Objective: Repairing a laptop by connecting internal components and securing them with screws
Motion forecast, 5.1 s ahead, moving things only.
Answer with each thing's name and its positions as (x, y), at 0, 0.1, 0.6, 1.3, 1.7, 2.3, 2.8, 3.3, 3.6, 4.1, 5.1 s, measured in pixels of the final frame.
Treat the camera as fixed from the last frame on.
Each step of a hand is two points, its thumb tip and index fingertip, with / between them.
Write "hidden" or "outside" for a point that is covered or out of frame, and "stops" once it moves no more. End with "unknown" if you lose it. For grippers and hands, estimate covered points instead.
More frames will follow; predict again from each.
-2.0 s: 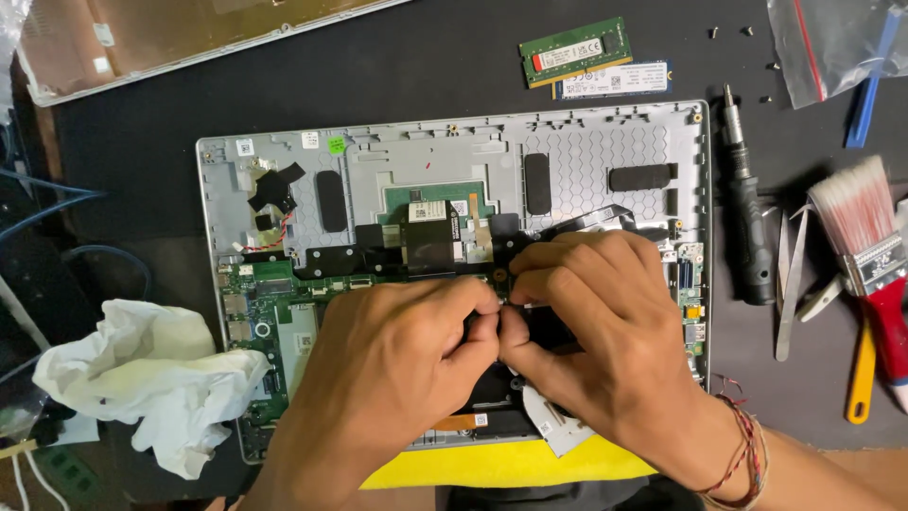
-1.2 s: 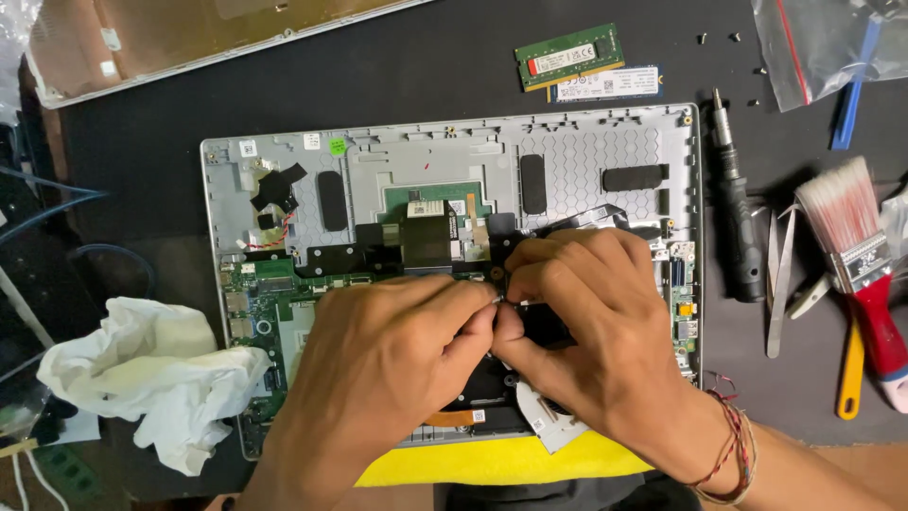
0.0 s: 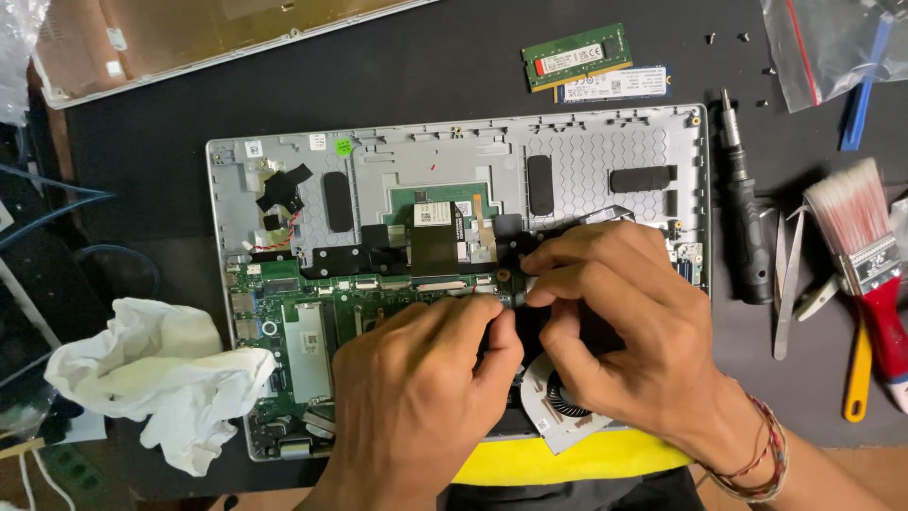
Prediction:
left hand: (495, 311)/(488, 335) (507, 319)/(499, 323) (499, 326)/(501, 345) (494, 322)/(493, 323) (484, 309)/(474, 344) (475, 313)/(475, 314) (490, 365)/(488, 346) (508, 372)/(507, 349) (498, 374)/(500, 351) (461, 353)/(476, 325) (493, 343)/(510, 325)
right hand: (568, 290)/(539, 303) (538, 298)/(535, 306) (514, 322)/(522, 309) (515, 321)/(515, 302) (515, 301)/(530, 307) (522, 312)/(523, 307) (521, 333)/(508, 322) (544, 346)/(530, 345) (526, 357)/(524, 354) (500, 396)/(513, 361) (530, 338)/(533, 334)

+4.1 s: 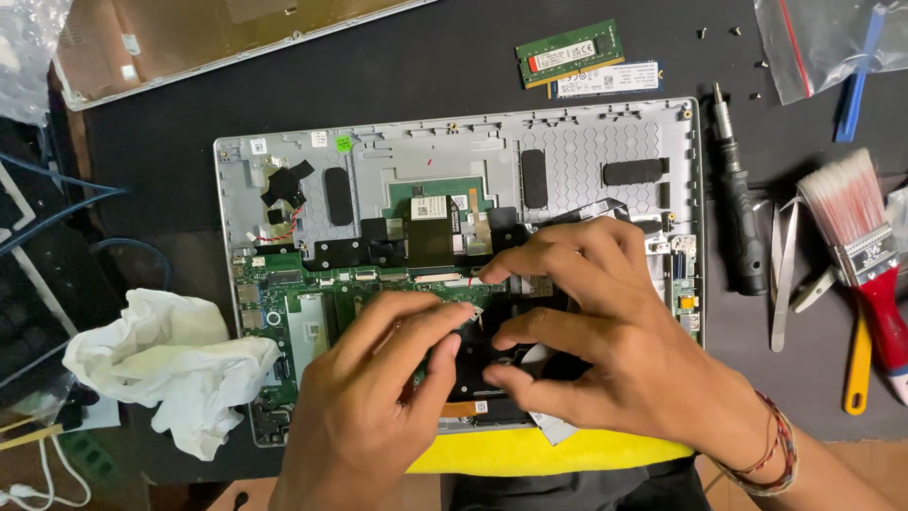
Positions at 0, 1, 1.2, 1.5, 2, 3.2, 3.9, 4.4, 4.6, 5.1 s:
left hand: (451, 337)/(466, 310) (479, 324)/(497, 308) (495, 314)/(511, 295) (498, 320)/(500, 317) (499, 311)/(505, 298) (482, 302)/(496, 289) (494, 300)/(487, 287) (500, 306)/(497, 294) (488, 290)/(491, 298) (504, 306)/(505, 294)
right hand: (487, 377)/(501, 345) (516, 320)/(521, 318) (521, 317)/(519, 321) (528, 311)/(516, 308) (517, 305)/(519, 291) (542, 285)/(531, 284) stops

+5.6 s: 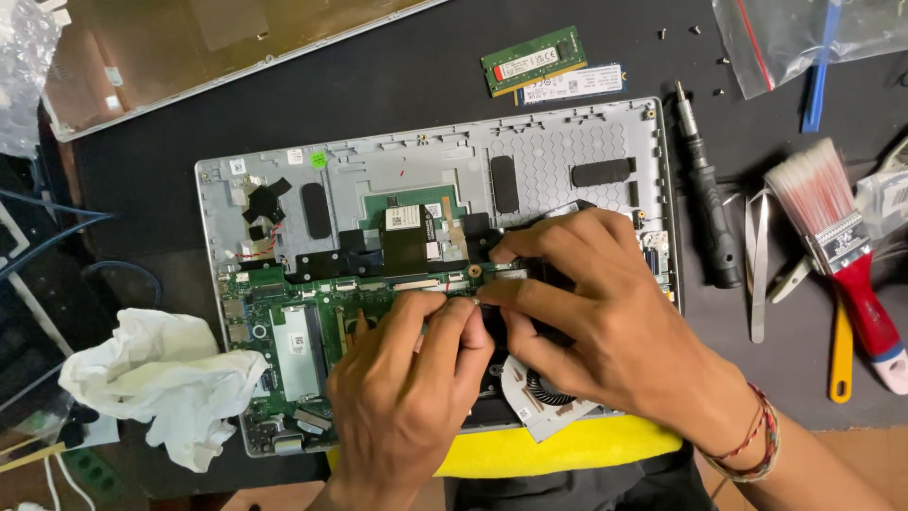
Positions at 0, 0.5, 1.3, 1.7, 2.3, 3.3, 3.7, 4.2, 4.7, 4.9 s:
left hand: (462, 304)/(467, 316) (462, 305)/(466, 307) (461, 304)/(469, 317) (463, 306)/(471, 308) (470, 311)/(474, 298) (459, 295)/(473, 306) (459, 302)/(468, 315) (461, 301)/(467, 311) (461, 297)/(462, 308) (459, 297)/(458, 311)
right hand: (498, 306)/(491, 296) (492, 317)/(483, 299) (524, 282)/(518, 284) (497, 337)/(488, 295) (520, 284)/(514, 281) (530, 274)/(523, 276) (524, 277)/(519, 275) (525, 275)/(519, 277) (496, 290)/(499, 279) (483, 295)/(486, 274)

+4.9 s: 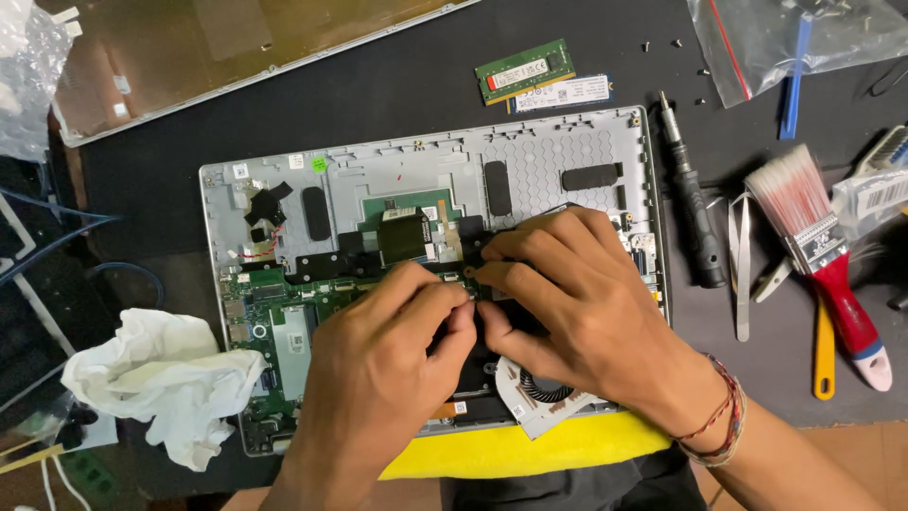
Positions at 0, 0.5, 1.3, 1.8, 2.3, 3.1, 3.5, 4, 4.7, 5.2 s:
left hand: (455, 299)/(455, 312) (456, 308)/(447, 312) (467, 309)/(455, 327) (458, 305)/(439, 332) (455, 304)/(448, 327) (467, 296)/(449, 306) (460, 294)/(442, 316) (447, 301)/(423, 330) (473, 289)/(444, 335) (489, 358)/(485, 347)
right hand: (479, 296)/(481, 276) (473, 293)/(480, 271) (489, 302)/(484, 279) (482, 307)/(485, 294) (482, 303)/(489, 292) (478, 306)/(487, 288) (474, 296)/(482, 283) (462, 300)/(484, 290) (516, 254)/(506, 238) (536, 254)/(528, 243)

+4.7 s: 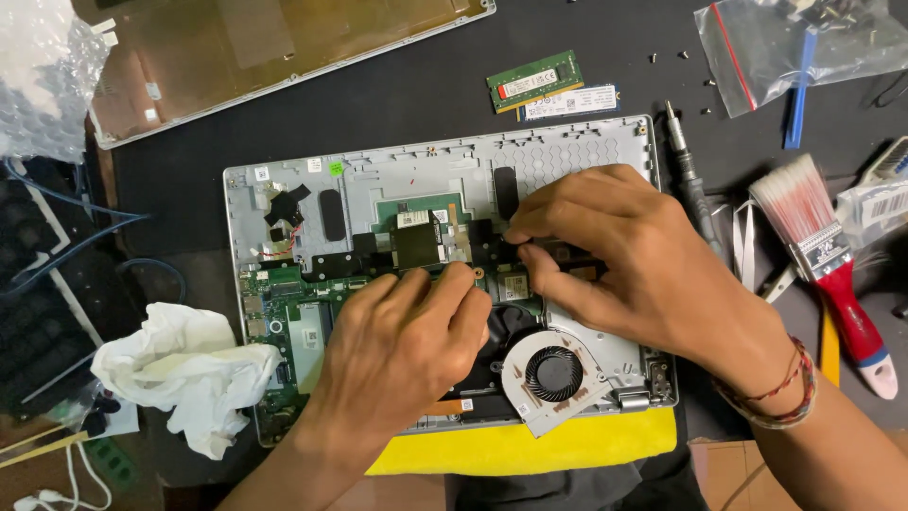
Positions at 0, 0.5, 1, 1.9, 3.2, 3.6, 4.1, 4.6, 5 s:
silver laptop cooling fan with cable: (550, 378) (558, 382) (554, 392) (512, 407) (543, 419) (531, 404) (515, 377) (505, 370) (507, 365)
left hand: (480, 287)/(451, 331) (494, 354)/(490, 342) (585, 427)/(519, 379) (491, 444)/(474, 390) (511, 367)/(496, 312) (498, 335)/(493, 300) (506, 321)/(485, 290) (476, 326)/(472, 293) (493, 306)/(496, 271)
right hand: (521, 254)/(513, 239) (541, 254)/(534, 243) (577, 372)/(572, 343) (562, 461)/(554, 371) (568, 414)/(542, 363) (553, 385)/(532, 333) (535, 348)/(516, 317) (530, 349)/(511, 319) (540, 335)/(523, 300)

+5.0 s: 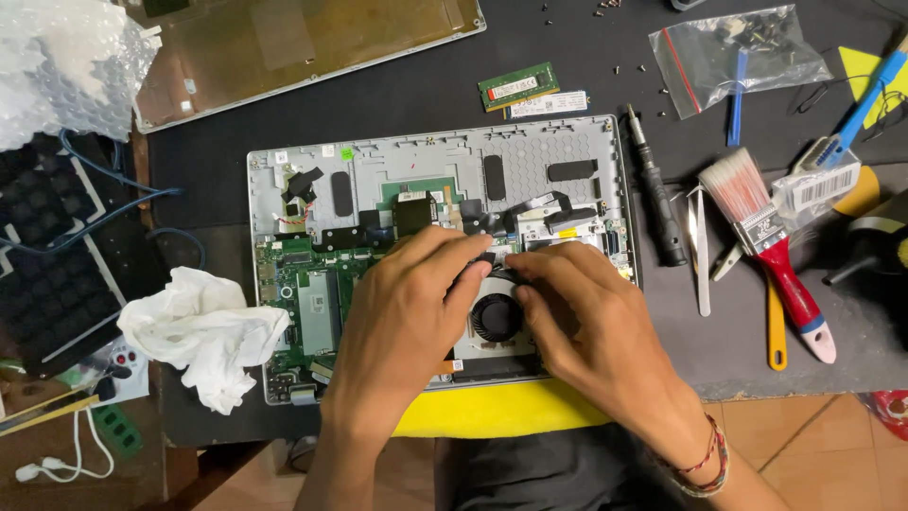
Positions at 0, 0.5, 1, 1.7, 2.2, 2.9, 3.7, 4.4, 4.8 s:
left hand: (483, 266)/(486, 238) (478, 262)/(470, 266) (470, 260)/(468, 246) (461, 262)/(466, 248) (464, 255)/(472, 252) (460, 275)/(471, 253) (456, 287)/(471, 261) (456, 349)/(473, 265) (437, 292)/(479, 267)
right hand: (524, 290)/(509, 261) (504, 266)/(493, 246) (507, 267)/(494, 243) (499, 276)/(484, 257) (492, 287)/(478, 266) (498, 293)/(482, 270) (497, 295)/(491, 264) (531, 318)/(517, 282) (533, 315)/(517, 282)

